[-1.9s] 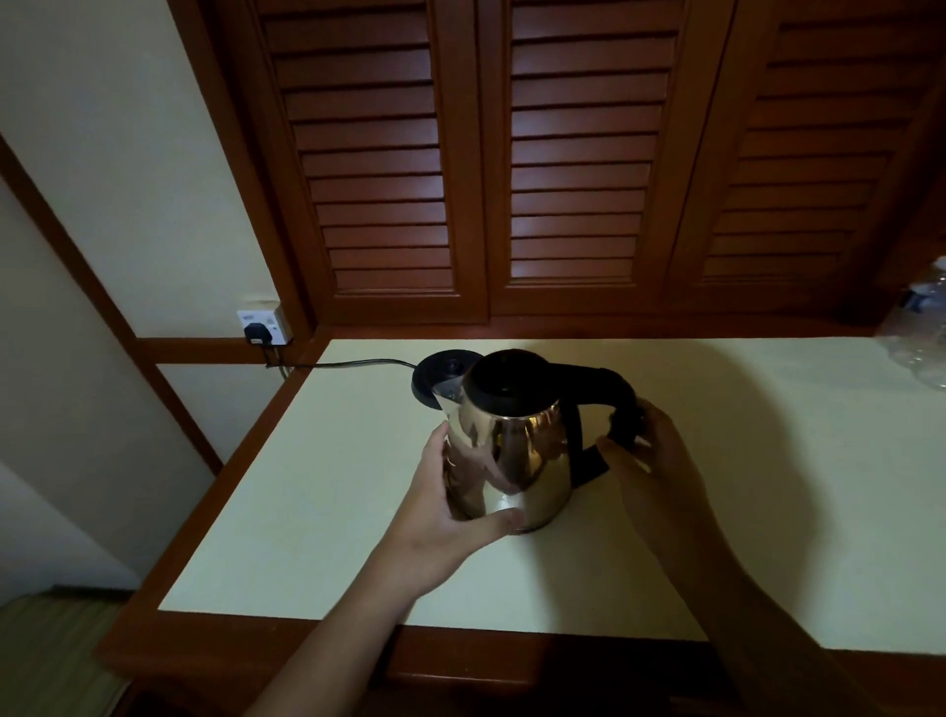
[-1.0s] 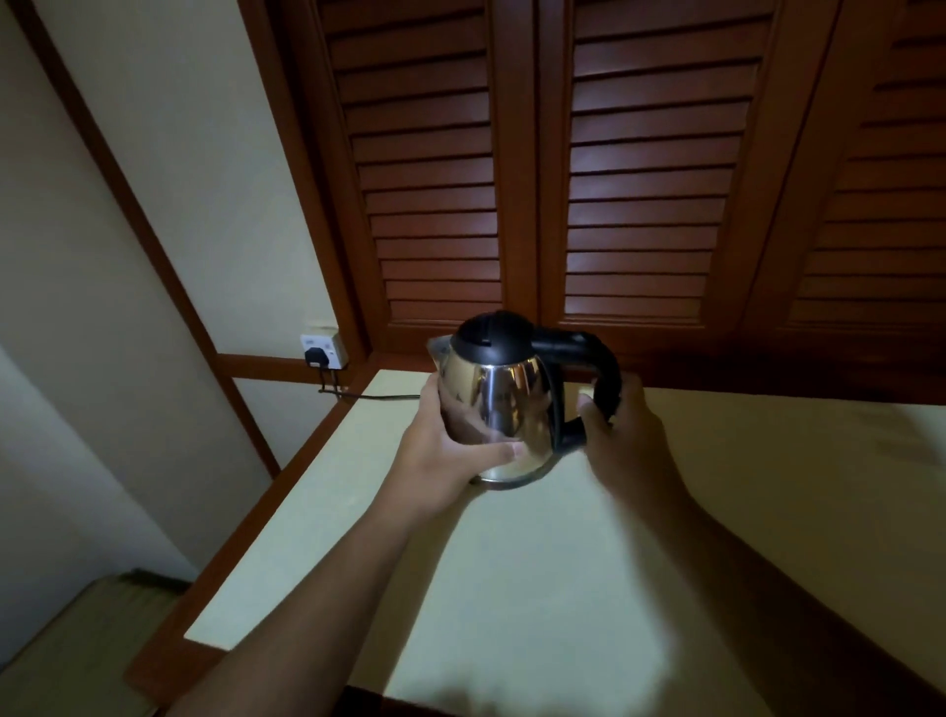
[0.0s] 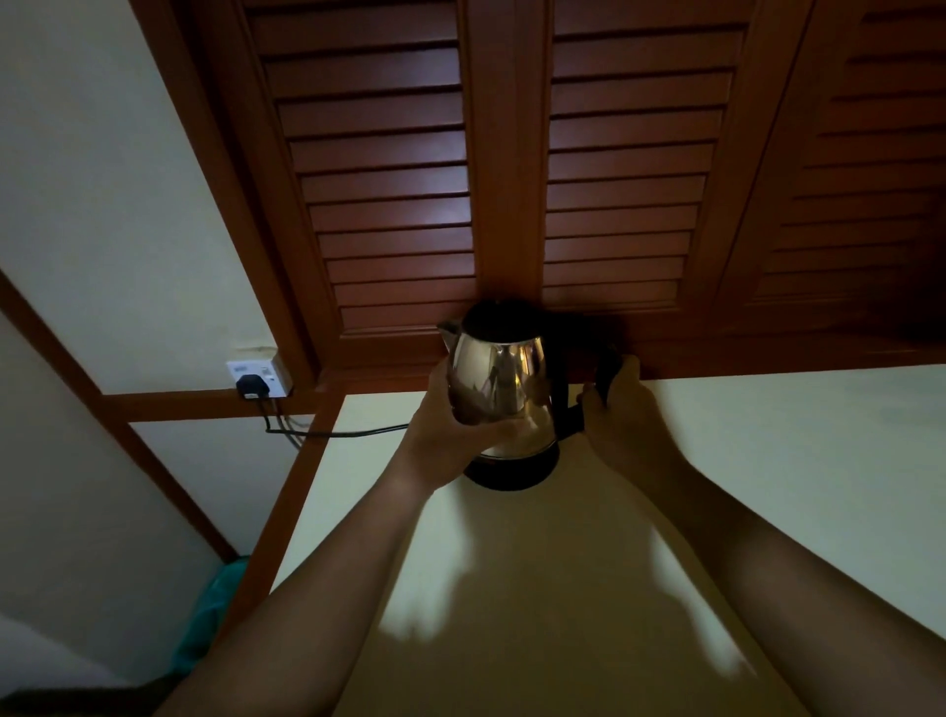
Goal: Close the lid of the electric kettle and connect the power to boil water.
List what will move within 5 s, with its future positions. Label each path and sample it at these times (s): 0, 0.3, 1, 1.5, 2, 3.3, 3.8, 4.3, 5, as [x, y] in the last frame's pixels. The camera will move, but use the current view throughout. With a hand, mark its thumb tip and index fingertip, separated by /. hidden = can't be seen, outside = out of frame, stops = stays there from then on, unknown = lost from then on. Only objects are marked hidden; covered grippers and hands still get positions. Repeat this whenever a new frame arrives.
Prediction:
left hand: [522, 434]/[474, 358] [518, 433]/[477, 360] [512, 431]/[467, 365] [516, 450]/[483, 385] [532, 456]/[473, 389] [467, 461]/[472, 427] [470, 450]/[457, 432] [492, 451]/[471, 397] [483, 456]/[464, 406]
right hand: [591, 386]/[601, 373] [592, 387]/[602, 376] [588, 387]/[598, 373] [592, 387]/[605, 365] [594, 390]/[605, 365] [525, 478]/[556, 425] [562, 455]/[550, 432] [529, 432]/[571, 381] [539, 409]/[544, 378]

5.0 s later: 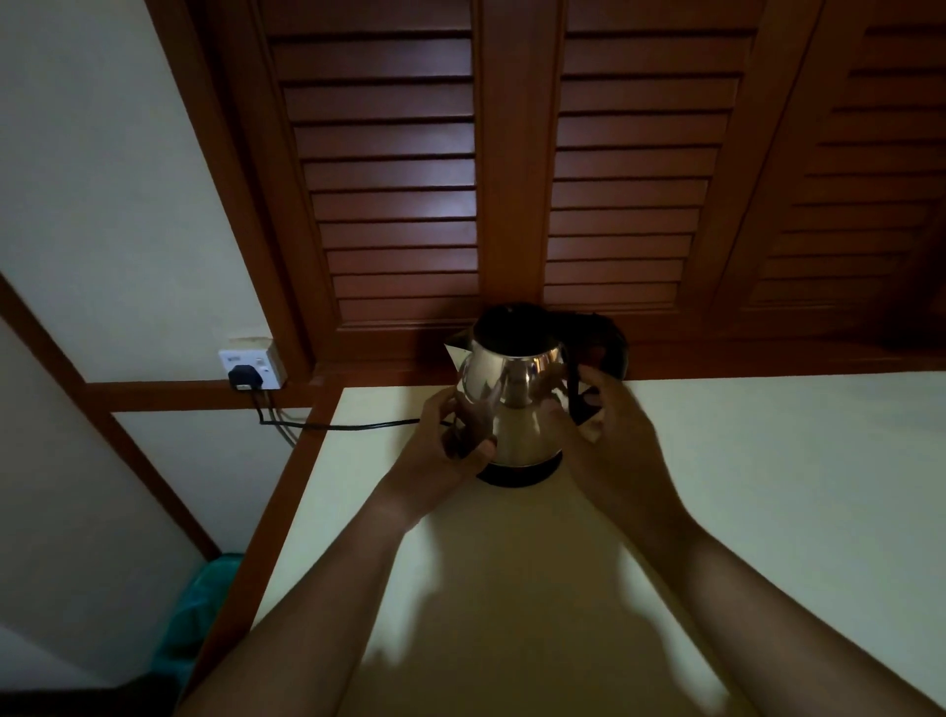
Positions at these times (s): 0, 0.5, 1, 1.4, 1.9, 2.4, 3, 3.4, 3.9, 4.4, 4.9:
left hand: [488, 451]/[469, 400] [498, 455]/[474, 377] [506, 452]/[485, 376] [504, 455]/[483, 406] [512, 450]/[479, 373] [504, 450]/[473, 374] [494, 455]/[475, 392] [477, 453]/[483, 422] [481, 453]/[464, 422] [484, 462]/[466, 427] [487, 466]/[462, 426]
right hand: [551, 403]/[558, 371] [515, 345]/[504, 315] [580, 358]/[601, 307] [561, 433]/[576, 386] [587, 331]/[598, 301] [575, 349]/[596, 308] [583, 405]/[615, 349] [545, 466]/[565, 417] [546, 470]/[557, 425] [548, 488]/[565, 431] [552, 489]/[570, 430]

